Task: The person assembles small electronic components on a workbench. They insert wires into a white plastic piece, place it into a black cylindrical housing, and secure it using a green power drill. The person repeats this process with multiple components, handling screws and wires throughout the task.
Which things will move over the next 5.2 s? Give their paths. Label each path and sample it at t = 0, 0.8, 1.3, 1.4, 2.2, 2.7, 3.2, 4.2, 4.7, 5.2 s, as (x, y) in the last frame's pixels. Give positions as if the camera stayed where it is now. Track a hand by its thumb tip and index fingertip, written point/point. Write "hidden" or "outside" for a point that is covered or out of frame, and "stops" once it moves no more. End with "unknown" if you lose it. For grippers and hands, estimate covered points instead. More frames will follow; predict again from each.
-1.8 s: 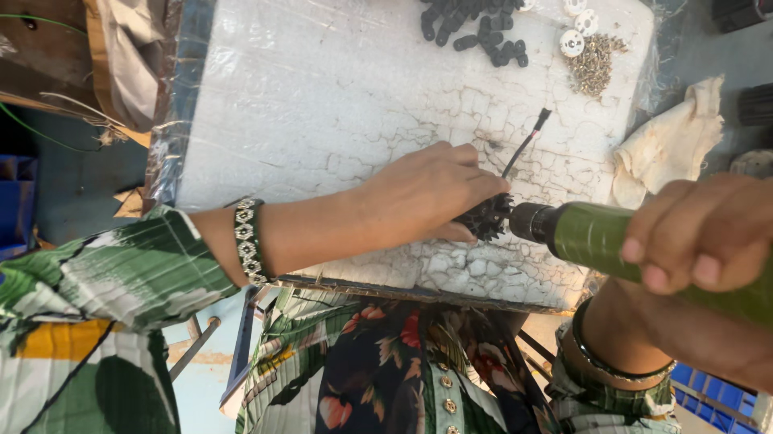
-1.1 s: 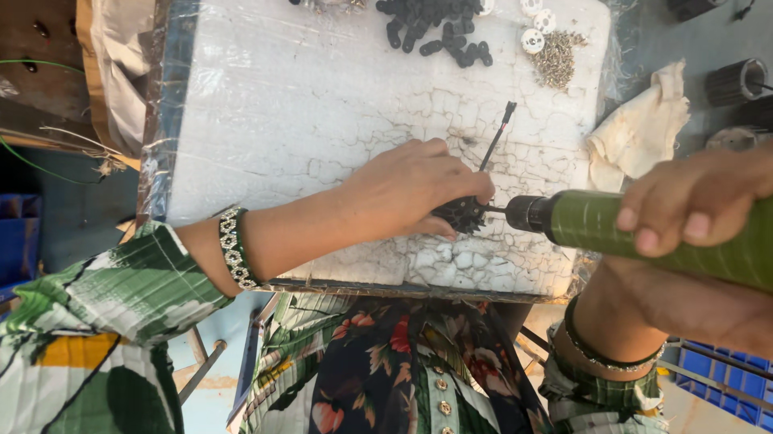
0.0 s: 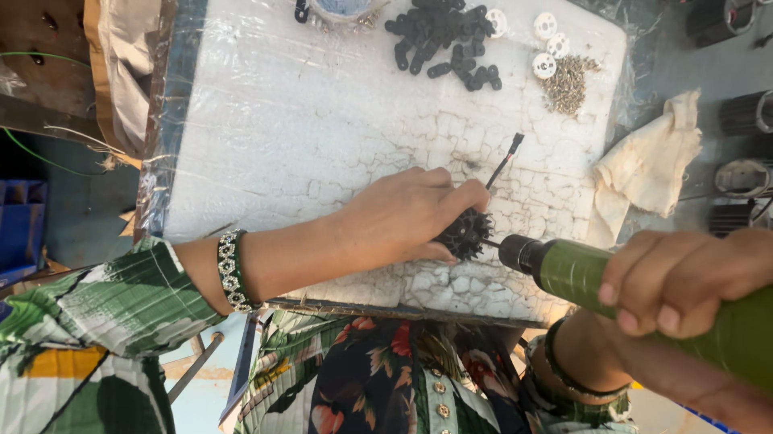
green power screwdriver: (628, 289) outside outside outside hidden hidden outside hidden hidden hidden
black finned cylindrical housing: (465, 231) (472, 174) (466, 169) (464, 168) (739, 32) outside outside hidden hidden hidden
black finned cylindrical housing: hidden hidden hidden hidden (767, 203) (767, 203) (767, 203) (489, 222) (490, 282) (481, 284)
left hand: (453, 263)/(477, 201) (456, 135)/(471, 164) (446, 126)/(470, 181) (444, 126)/(467, 181) (477, 232)/(490, 214) (484, 231)/(496, 215) (463, 223)/(475, 213) (529, 239)/(541, 222) (556, 285)/(575, 274) (553, 297)/(570, 284)
right hand: (766, 429)/(697, 307) outside outside (722, 156)/outside (719, 34)/(764, 15) outside outside (498, 274)/(564, 221) (494, 308)/(555, 262) (485, 314)/(543, 265)

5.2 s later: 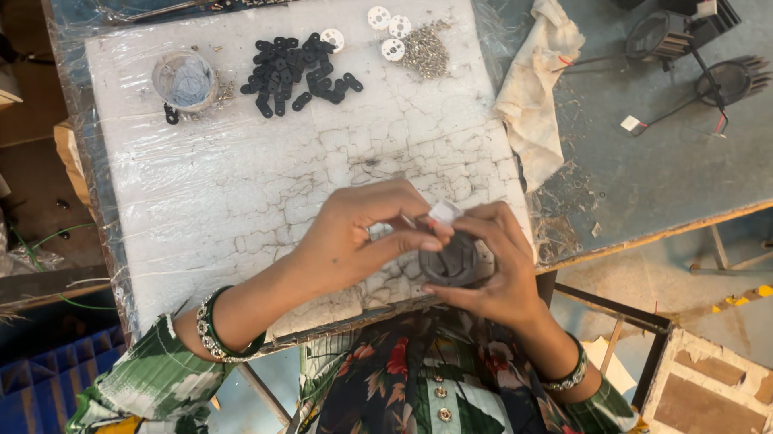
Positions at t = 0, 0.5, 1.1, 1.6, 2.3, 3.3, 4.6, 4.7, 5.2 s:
black finned cylindrical housing: (453, 259) (406, 194) (412, 188) (421, 224) (447, 284) (436, 250) (441, 242) (442, 244) (447, 244)
left hand: (433, 248)/(444, 231) (409, 205)/(409, 195) (410, 203)/(412, 195) (423, 232)/(433, 216) (438, 268)/(444, 247) (438, 249)/(441, 233) (442, 243)/(434, 225) (450, 252)/(442, 228) (449, 251)/(448, 227)
right hand: (430, 286)/(452, 222) (428, 246)/(429, 171) (423, 250)/(427, 187) (442, 256)/(433, 205) (453, 318)/(441, 247) (414, 287)/(454, 221) (453, 252)/(467, 227) (456, 245)/(467, 232) (471, 241)/(475, 236)

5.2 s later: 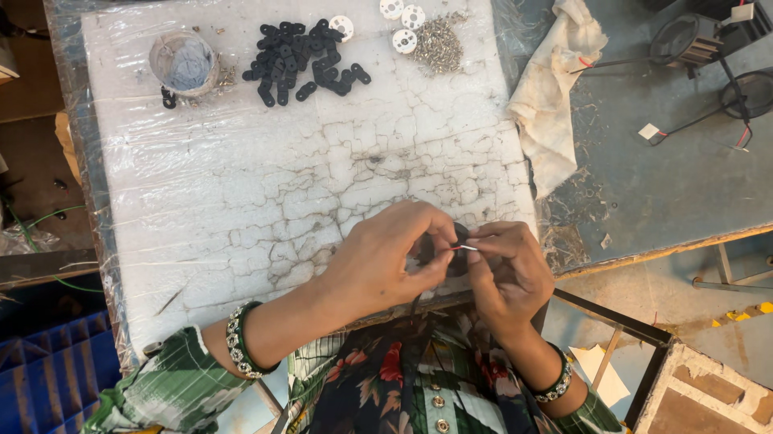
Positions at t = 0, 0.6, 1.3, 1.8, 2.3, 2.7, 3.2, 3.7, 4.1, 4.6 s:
black finned cylindrical housing: (447, 248) (442, 253) (435, 259) (434, 261) (430, 255) (427, 246) (430, 251) (427, 258) (427, 261) (433, 253)
white round plastic holder: (405, 41) (405, 41) (405, 41) (405, 41) (405, 41) (402, 45) (444, 263) (440, 257) (443, 259) (438, 269)
left hand: (448, 259)/(447, 234) (441, 254)/(437, 241) (427, 268)/(426, 257) (430, 268)/(426, 256) (425, 221)/(422, 214) (404, 48)/(391, 35) (431, 251)/(424, 235) (430, 259)/(426, 246) (432, 262)/(430, 248) (422, 270)/(425, 270)
right hand: (471, 248)/(475, 243) (458, 251)/(462, 240) (445, 267)/(455, 253) (448, 262)/(455, 256) (447, 257)/(454, 249) (446, 249)/(454, 241) (445, 253)/(450, 241) (443, 259)/(447, 249) (442, 263)/(450, 253) (440, 271)/(454, 263)

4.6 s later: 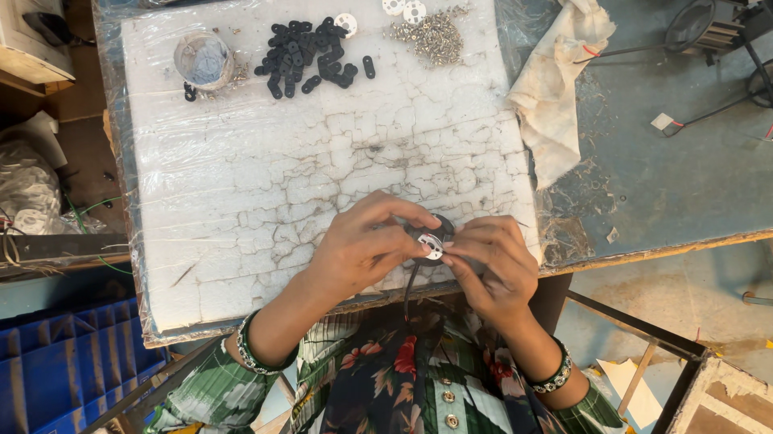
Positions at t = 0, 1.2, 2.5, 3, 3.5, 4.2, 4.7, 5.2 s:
white round plastic holder: (430, 246) (438, 260) (437, 257) (430, 258) (427, 258) (404, 258) hidden hidden
thin paste applicator stick: hidden hidden hidden hidden hidden (207, 59) (192, 71) (201, 71)
left hand: (420, 250)/(421, 249) (429, 268)/(424, 250) (417, 265)/(425, 253) (418, 263)/(419, 246) (402, 258)/(420, 250) (396, 260)/(408, 251) (412, 260)/(419, 251) (409, 262)/(420, 251)
right hand: (440, 253)/(453, 245) (451, 252)/(461, 253) (451, 251)/(453, 250) (445, 255)/(452, 248) (448, 255)/(454, 252) (239, 69)/(219, 50) (203, 67)/(195, 55) (215, 62)/(202, 58)

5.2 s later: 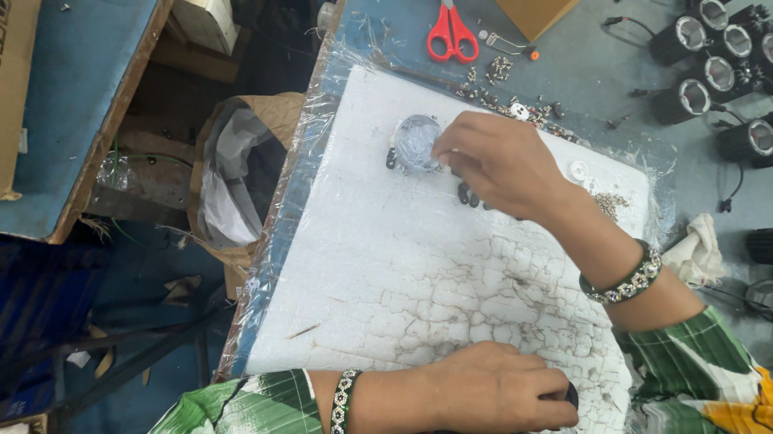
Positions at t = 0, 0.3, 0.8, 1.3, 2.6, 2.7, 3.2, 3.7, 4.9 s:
thin paste applicator stick: (431, 158) (445, 144) (433, 142) (430, 171) (625, 265) (680, 366) outside outside outside
left hand: (539, 421)/(557, 418) (543, 420)/(558, 417) (544, 416)/(554, 414) (544, 418)/(556, 416) (538, 418)/(550, 411) (542, 421)/(553, 413) outside/(564, 423) outside/(560, 423) outside/(556, 426)
right hand: (448, 159)/(442, 151) (463, 135)/(459, 128) (453, 141)/(444, 133) (453, 168)/(440, 165) (659, 275)/(654, 270) (711, 373)/(708, 368) outside outside outside

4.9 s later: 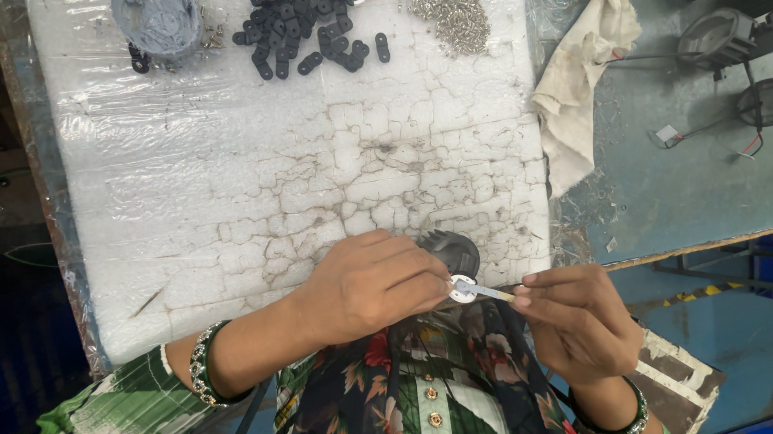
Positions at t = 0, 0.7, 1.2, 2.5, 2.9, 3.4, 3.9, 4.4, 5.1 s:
white round plastic holder: (463, 288) (463, 289) (460, 292) (461, 292) (462, 293) (462, 291) (450, 293) (447, 290) (453, 283)
thin paste applicator stick: (490, 292) (491, 292) (486, 295) (494, 291) (498, 297) (516, 251) (237, 11) (185, 30) (185, 30)
left hand: (441, 301)/(440, 288) (445, 298)/(442, 285) (443, 296)/(441, 283) (441, 300)/(445, 285) (441, 299)/(444, 285) (442, 299)/(443, 285) (433, 298)/(427, 288) (426, 296)/(422, 282) (436, 292)/(438, 275)
right hand: (517, 292)/(525, 295) (518, 292)/(527, 294) (511, 297)/(517, 300) (520, 298)/(533, 295) (525, 303)/(539, 299) (537, 257)/(536, 244) (293, 6)/outside (255, 61)/(211, 15) (462, 290)/(475, 268)

